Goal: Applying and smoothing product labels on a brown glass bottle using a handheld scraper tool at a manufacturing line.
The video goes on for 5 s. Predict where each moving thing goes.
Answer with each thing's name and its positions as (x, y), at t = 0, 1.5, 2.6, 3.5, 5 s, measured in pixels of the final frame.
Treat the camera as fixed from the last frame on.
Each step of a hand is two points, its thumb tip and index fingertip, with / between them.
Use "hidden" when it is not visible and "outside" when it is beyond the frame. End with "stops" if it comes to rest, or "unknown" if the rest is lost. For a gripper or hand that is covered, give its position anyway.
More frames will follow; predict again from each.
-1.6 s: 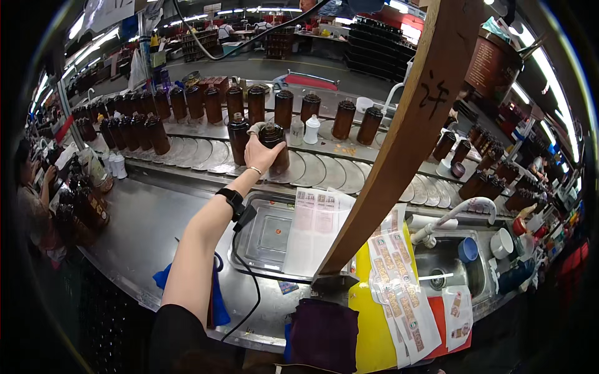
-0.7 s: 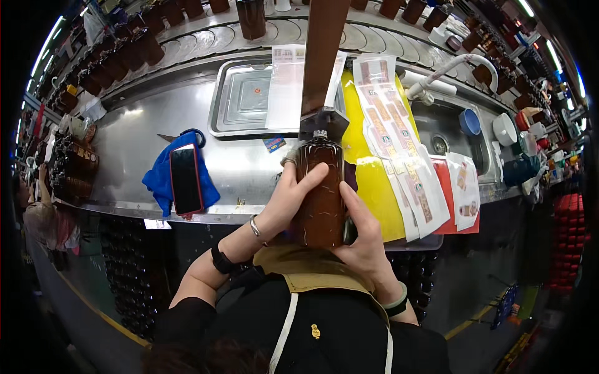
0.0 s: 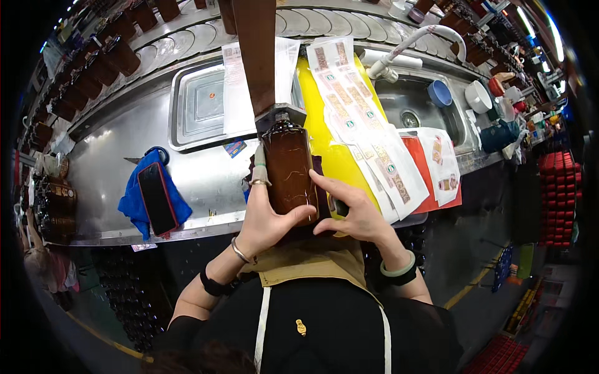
left hand: (315, 208)/(279, 157) (299, 206)/(287, 162) (304, 251)/(256, 162) (312, 206)/(266, 156) (304, 205)/(265, 162)
right hand: (315, 228)/(312, 174) (259, 101)/(256, 99) (322, 204)/(299, 197) (290, 139)/(298, 122) (291, 144)/(302, 125)

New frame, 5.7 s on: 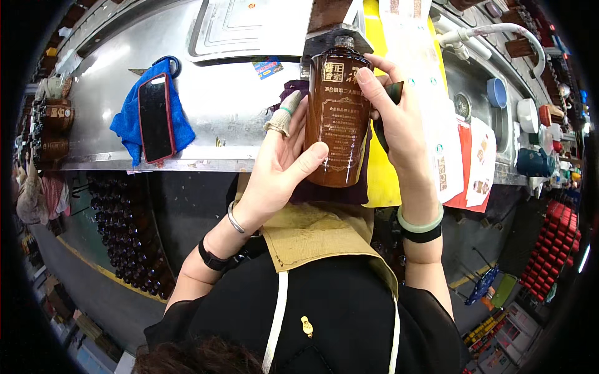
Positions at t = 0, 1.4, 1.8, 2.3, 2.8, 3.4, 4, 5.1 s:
left hand: (329, 151)/(294, 95) (337, 166)/(296, 94) (327, 152)/(293, 93) unknown
right hand: (352, 75)/(363, 61) (347, 84)/(361, 63) (355, 79)/(363, 62) (359, 78)/(364, 62) (358, 78)/(363, 62) (349, 88)/(366, 64) (355, 80)/(362, 63) (354, 85)/(366, 60)

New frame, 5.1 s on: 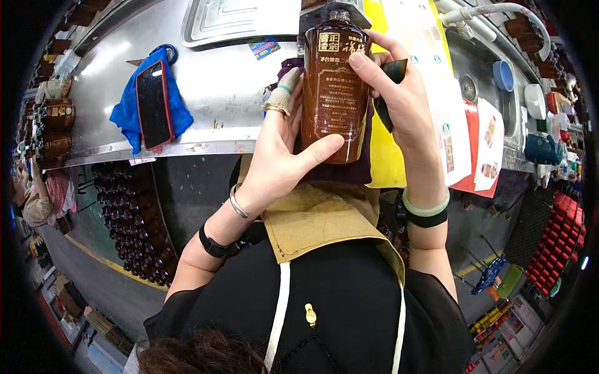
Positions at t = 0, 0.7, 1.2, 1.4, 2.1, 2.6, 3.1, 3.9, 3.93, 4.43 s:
dark green scraper: (390, 79) (402, 65) (360, 42) (338, 166) (299, 124) (377, 68) (318, 131) (367, 39) (355, 52) (332, 27)
left hand: (341, 140)/(296, 71) (342, 142)/(299, 74) (336, 140)/(292, 74) (280, 138)/(282, 67) (249, 169)/(244, 91) (241, 148)/(244, 76) (226, 140)/(245, 69) (228, 116)/(259, 59) (229, 115)/(259, 58) (225, 107)/(260, 55)
right hand: (351, 59)/(365, 36) (391, 55)/(399, 25) (376, 62)/(358, 36) (358, 184)/(338, 184) (328, 134)/(310, 120) (380, 85)/(379, 67) (345, 161)/(322, 141) (380, 53)/(375, 42) (375, 76)/(368, 70) (347, 36)/(335, 13)

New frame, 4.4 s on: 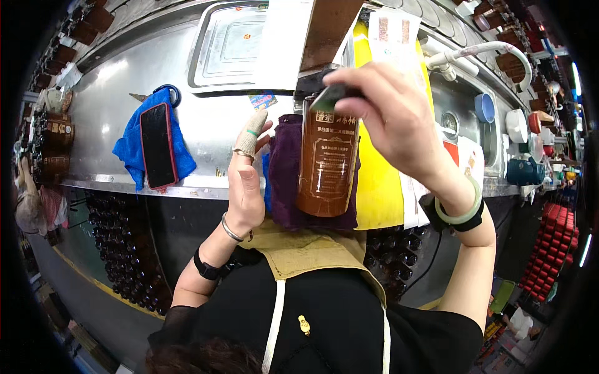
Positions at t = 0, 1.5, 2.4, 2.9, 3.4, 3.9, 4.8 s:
dark green scraper: (331, 97) (359, 167) (366, 126) (312, 201) (335, 138) (357, 76) (411, 193)
clear label with small gold text: (333, 152) (333, 151) (334, 154) (346, 145) (332, 151) (341, 152) hidden
left hand: (236, 169)/(262, 111) (303, 198)/(322, 167) (327, 205)/(312, 121) (316, 199)/(296, 145) (307, 198)/(290, 147) (309, 199)/(296, 153) (312, 194)/(298, 143)
right hand: (343, 106)/(335, 86) (360, 161)/(372, 147) (371, 127)/(376, 105) (334, 192)/(320, 180) (352, 142)/(344, 135) (372, 111)/(363, 99) (379, 193)/(401, 182)

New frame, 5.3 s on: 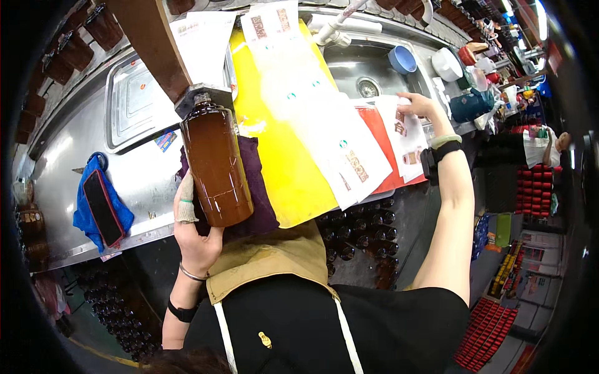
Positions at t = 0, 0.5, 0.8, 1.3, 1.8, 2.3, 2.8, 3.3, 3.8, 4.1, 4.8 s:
dark green scraper: hidden hidden hidden (263, 113) (261, 83) (249, 105) (264, 127) (264, 147) stops
label with large gold characters and red emblem: (402, 120) (353, 90) (345, 88) (196, 184) (201, 155) (194, 156) stops
left hand: (216, 212)/(191, 177) (217, 214)/(190, 177) (226, 211)/(191, 171) (246, 224)/(192, 159) (223, 169)/(198, 140) (223, 172)/(202, 141) (202, 156)/(194, 132) (202, 149)/(195, 127) (206, 152)/(196, 130) (207, 152)/(196, 130) (202, 152)/(196, 129)
right hand: (396, 109)/(396, 97) (351, 77)/(354, 75) (342, 64)/(345, 62) (232, 130)/(234, 125) (218, 91)/(228, 81) (205, 115)/(222, 104) (228, 116)/(232, 102) (225, 146)/(239, 113) stops

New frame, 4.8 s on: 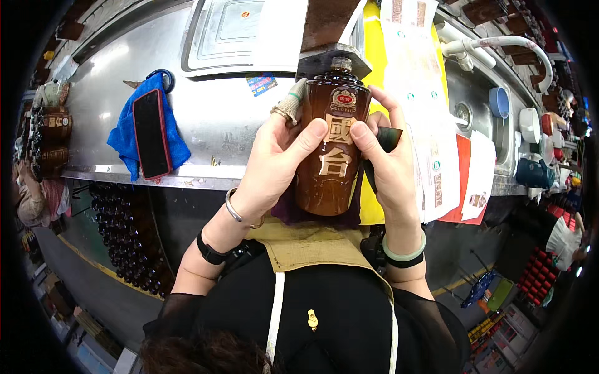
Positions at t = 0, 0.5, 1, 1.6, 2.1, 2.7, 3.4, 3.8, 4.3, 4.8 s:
dark green scraper: (385, 143) (387, 143) (385, 143) (342, 102) (350, 113) (385, 152) (386, 153) (385, 151) (382, 153) (387, 144)
left hand: (323, 122)/(311, 88) (331, 130)/(308, 87) (331, 131)/(307, 87) (349, 142)/(313, 88) (315, 128)/(301, 86) (327, 147)/(305, 97) (334, 151)/(309, 100) (344, 157)/(319, 104) (343, 160)/(312, 98) (328, 148)/(307, 95)
right hand: (347, 126)/(366, 93) (349, 127)/(367, 94) (347, 128)/(365, 95) (365, 87)/(344, 66) (381, 130)/(364, 122) (345, 146)/(364, 108) (350, 152)/(363, 109) (356, 143)/(359, 113) (345, 160)/(357, 115) (382, 137)/(388, 100)

